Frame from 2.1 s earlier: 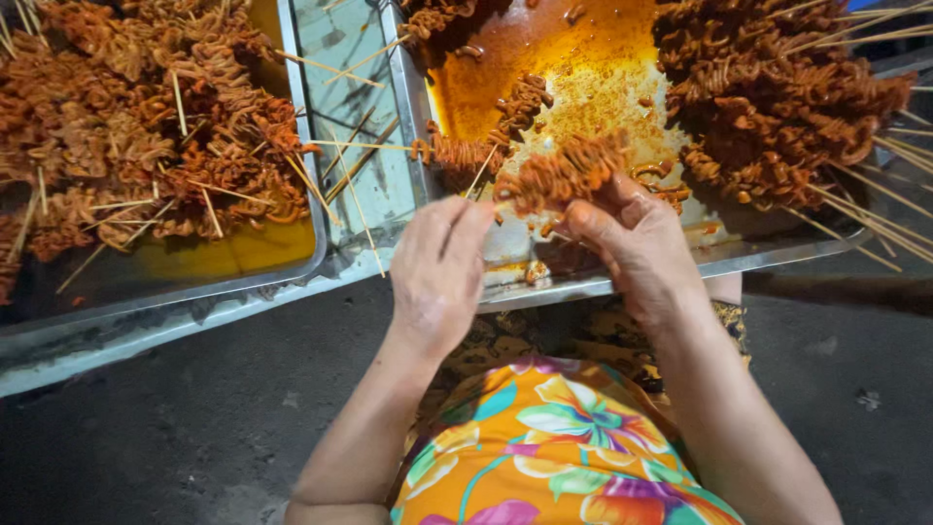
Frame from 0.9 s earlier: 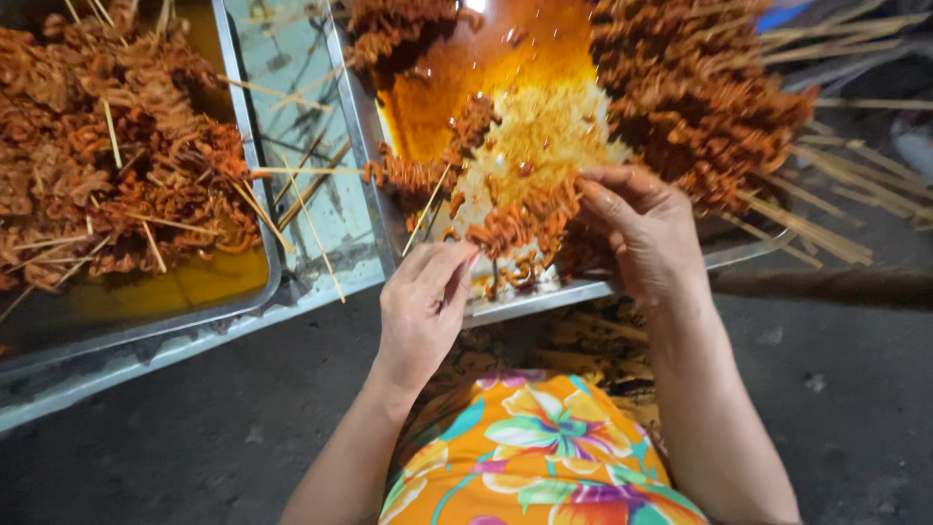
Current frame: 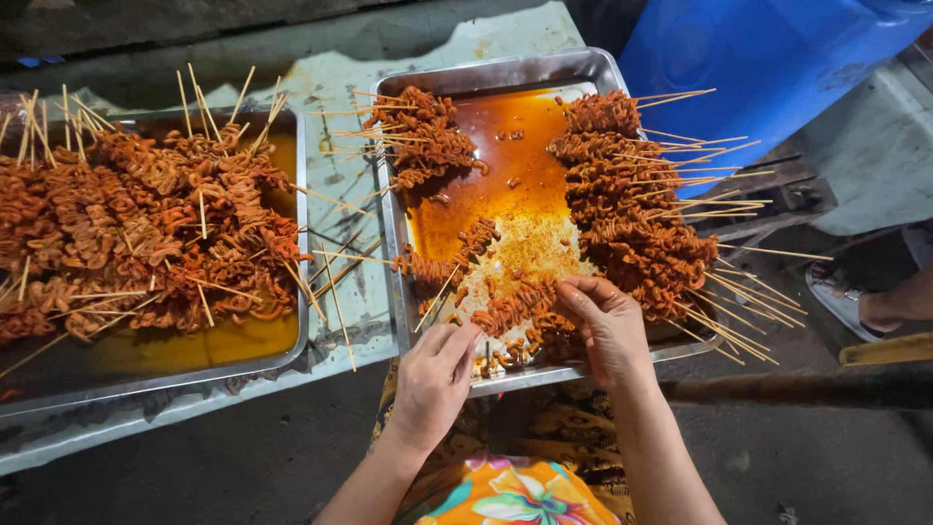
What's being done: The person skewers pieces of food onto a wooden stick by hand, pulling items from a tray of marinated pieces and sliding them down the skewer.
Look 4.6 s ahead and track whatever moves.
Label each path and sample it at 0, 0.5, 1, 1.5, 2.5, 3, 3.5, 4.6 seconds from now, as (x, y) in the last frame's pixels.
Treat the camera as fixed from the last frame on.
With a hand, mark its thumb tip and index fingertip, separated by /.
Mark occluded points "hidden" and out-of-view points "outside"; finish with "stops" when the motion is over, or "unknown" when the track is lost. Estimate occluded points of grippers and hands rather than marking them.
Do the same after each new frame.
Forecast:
right hand: (572, 290)/(568, 282) (570, 296)/(570, 287) (591, 275)/(559, 276) (577, 281)/(563, 273) (563, 287)/(556, 275) (563, 286)/(555, 277) (567, 287)/(561, 283) (559, 286)/(545, 271)

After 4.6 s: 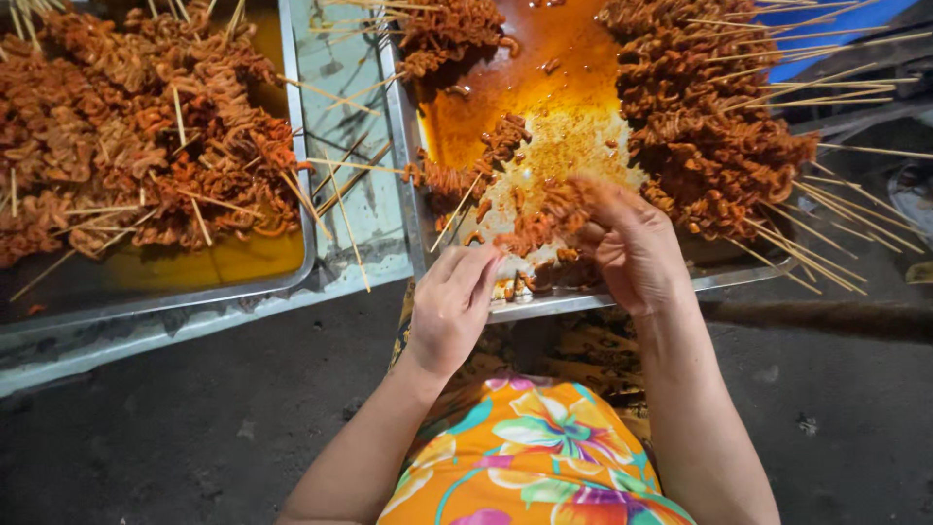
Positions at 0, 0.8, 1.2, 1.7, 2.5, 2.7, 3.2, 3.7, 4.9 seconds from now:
wooden skewer of marinated intestines: (544, 220) (551, 213) (549, 210) (529, 191) (550, 214) (541, 208) (519, 186) (519, 189) (530, 195)
left hand: (497, 262)/(494, 251) (499, 261)/(494, 250) (498, 259)/(495, 245) (484, 240)/(484, 236) (495, 251)/(493, 245) (491, 248)/(489, 244) (477, 238)/(470, 229) (481, 242)/(474, 231) (484, 244)/(478, 234)
right hand: (602, 200)/(586, 181) (516, 247)/(520, 205) (520, 242)/(526, 204) (563, 233)/(546, 216) (539, 252)/(529, 248) (535, 261)/(517, 267) (624, 275)/(627, 254) (626, 224)/(616, 196) (643, 248)/(644, 235)

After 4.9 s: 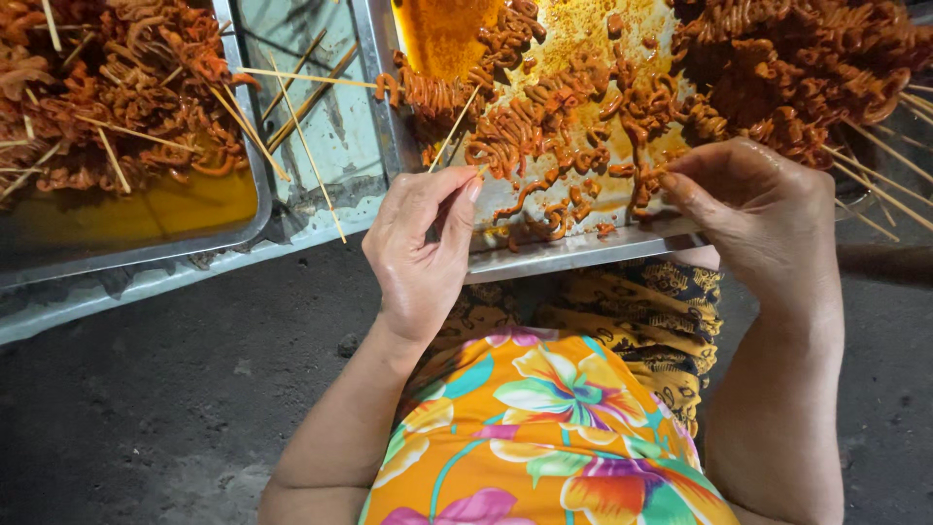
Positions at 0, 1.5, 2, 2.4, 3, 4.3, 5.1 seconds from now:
wooden skewer of marinated intestines: (532, 117) (561, 145) (558, 144) (558, 144) (559, 145) (528, 115) (564, 145)
left hand: (473, 185)/(464, 172) (492, 195)/(488, 178) (490, 200)/(483, 183) (488, 202)/(483, 185) (487, 199)/(481, 185) (473, 184)/(461, 170) (492, 196)/(487, 181)
right hand: (672, 182)/(675, 165) (661, 100)/(661, 89) (665, 101)/(658, 91) (654, 106)/(650, 98) (631, 118)/(632, 105) (548, 148)/(570, 142) (658, 115)/(654, 101)

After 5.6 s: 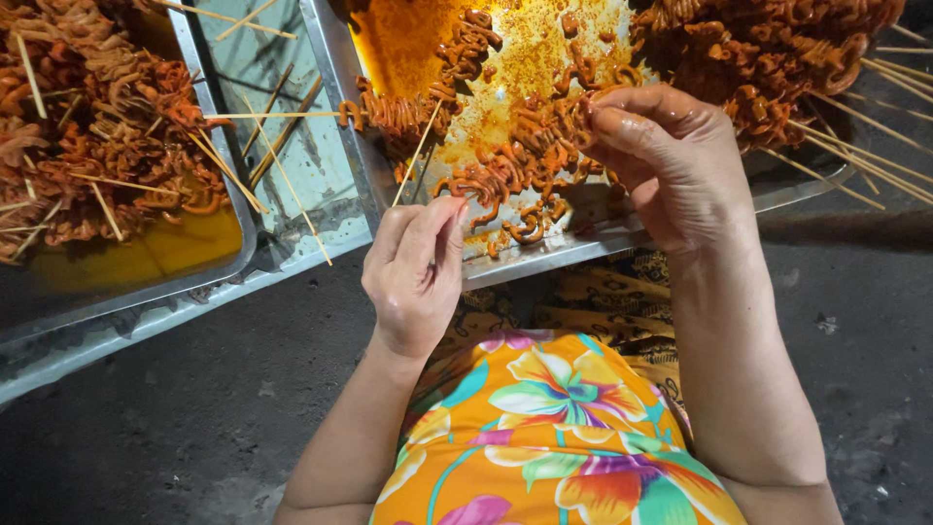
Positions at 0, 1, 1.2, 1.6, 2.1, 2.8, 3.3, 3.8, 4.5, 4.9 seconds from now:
wooden skewer of marinated intestines: (528, 150) (539, 142) (545, 139) (555, 135) (540, 120) outside hidden hidden hidden hidden
wooden skewer of marinated intestines: (389, 115) (389, 115) (389, 115) (389, 115) (389, 115) hidden hidden hidden (378, 120) (398, 84)
left hand: (464, 209)/(453, 199) (467, 208)/(458, 197) (467, 211)/(461, 196) (465, 221)/(467, 203) (448, 212)/(444, 197) outside unknown
right hand: (614, 118)/(615, 101) (548, 155)/(555, 108) (557, 144)/(565, 91) (524, 181)/(529, 124) (541, 201)/(548, 169) (519, 217)/(521, 186) (504, 215)/(517, 200) (521, 203)/(529, 181) (525, 191)/(533, 174) (527, 200)/(527, 179)

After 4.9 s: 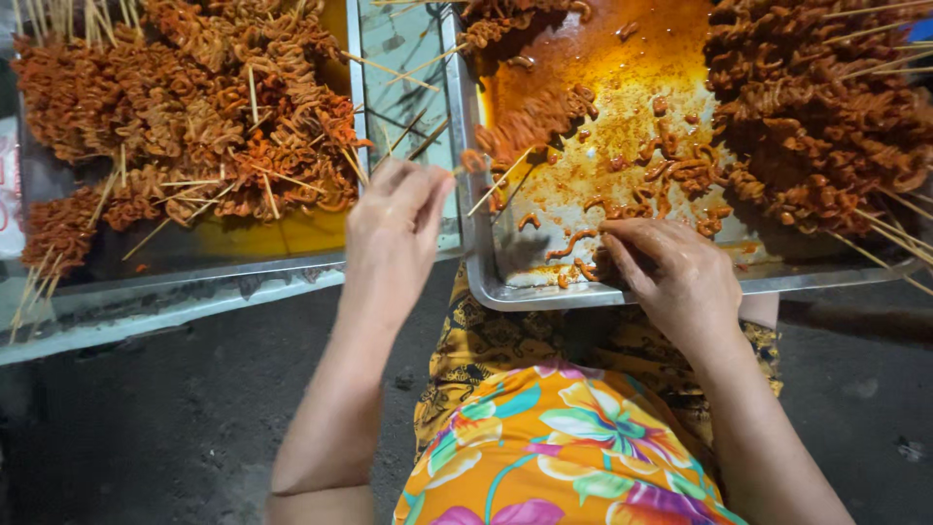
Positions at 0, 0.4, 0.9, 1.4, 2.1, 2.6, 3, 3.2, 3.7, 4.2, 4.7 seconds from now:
wooden skewer of marinated intestines: (525, 131) (653, 161) (667, 165) (666, 166) (680, 154) (678, 144) (686, 159) (689, 161) (676, 166) (669, 169) (661, 172)
left hand: (450, 185)/(444, 178) (563, 223)/(559, 214) (581, 238)/(582, 227) (588, 205)/(582, 183) (580, 246)/(593, 241) (576, 243)/(582, 235) (577, 249)/(584, 241) (573, 255)/(581, 245) (569, 257)/(579, 245) (599, 235)/(597, 221) (592, 227)/(592, 214)
right hand: (609, 243)/(613, 224) (618, 219)/(612, 196) (611, 218)/(608, 201) (605, 228)/(601, 209) (618, 221)/(616, 206) (612, 231)/(607, 204) (626, 214)/(623, 196) (645, 204)/(653, 181) (693, 174)/(668, 152) (646, 196)/(649, 177) (623, 207)/(628, 182)

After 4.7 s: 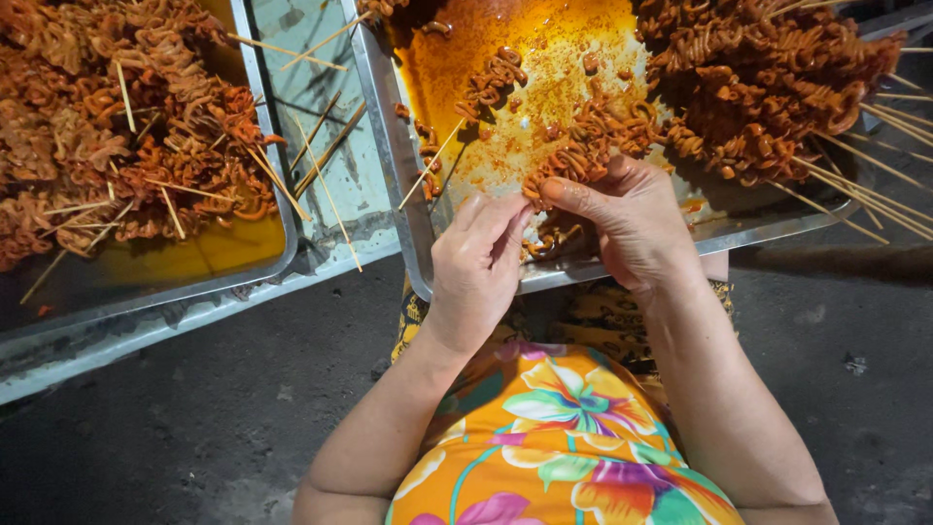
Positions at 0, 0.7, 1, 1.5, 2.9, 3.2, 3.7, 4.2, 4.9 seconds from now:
wooden skewer of marinated intestines: (588, 150) (583, 163) (578, 168) (562, 177) (558, 186) (565, 174) (559, 172) (506, 144) (517, 148)
left hand: (526, 214)/(524, 200) (524, 223)/(519, 213) (523, 228)/(518, 220) (517, 230)/(512, 220) (514, 233)/(512, 223) (519, 227)/(514, 219) (512, 229)/(509, 222) (478, 215)/(478, 196) (482, 217)/(480, 203)
right hand: (556, 190)/(559, 163) (583, 177)/(587, 169) (570, 187)/(565, 172) (611, 143)/(596, 128) (596, 149)/(572, 139) (547, 209)/(549, 154) (564, 201)/(574, 135) (644, 216)/(643, 191) (648, 186)/(652, 165)

